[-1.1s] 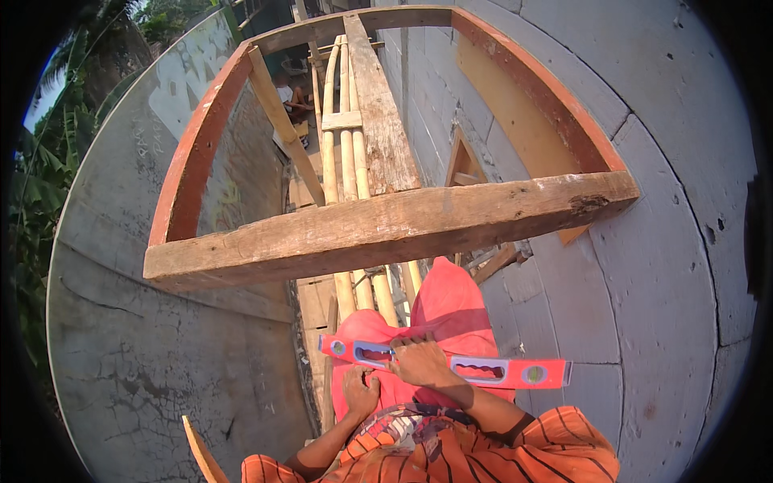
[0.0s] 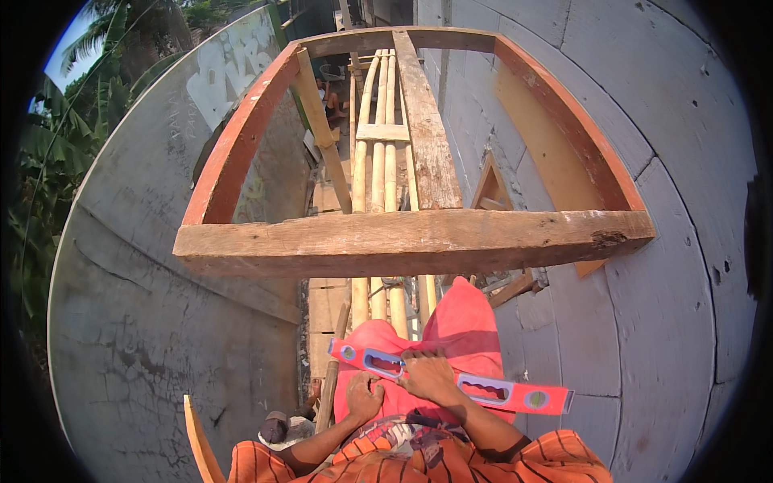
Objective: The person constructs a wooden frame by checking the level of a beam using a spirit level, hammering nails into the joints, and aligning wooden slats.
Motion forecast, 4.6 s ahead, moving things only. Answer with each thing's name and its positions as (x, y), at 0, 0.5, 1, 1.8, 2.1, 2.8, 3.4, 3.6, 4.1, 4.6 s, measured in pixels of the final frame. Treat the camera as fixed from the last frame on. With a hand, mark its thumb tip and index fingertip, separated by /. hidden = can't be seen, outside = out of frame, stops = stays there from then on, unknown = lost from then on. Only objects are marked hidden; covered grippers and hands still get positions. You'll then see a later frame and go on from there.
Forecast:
red spirit level: (442, 379) (444, 380) (443, 379) (441, 379) (440, 377) (441, 369) (384, 343) (377, 334) (388, 329) (446, 348)
lit cigarette: (371, 384) (371, 385) (370, 383) (372, 386) hidden hidden hidden outside outside (206, 361)
left hand: (379, 386)/(375, 380) (379, 385)/(374, 380) (379, 387)/(375, 380) (380, 386)/(376, 379) (384, 386)/(380, 378) (385, 382)/(380, 374) (361, 442)/(352, 436) outside outside (291, 407)/(260, 394)
right hand: (397, 380)/(408, 358) (398, 380)/(408, 358) (398, 380)/(408, 358) (401, 380)/(412, 360) (406, 379)/(418, 362) (415, 382)/(419, 358) (394, 358)/(387, 329) (388, 353)/(378, 321) (394, 344)/(390, 319) (393, 366)/(394, 344)

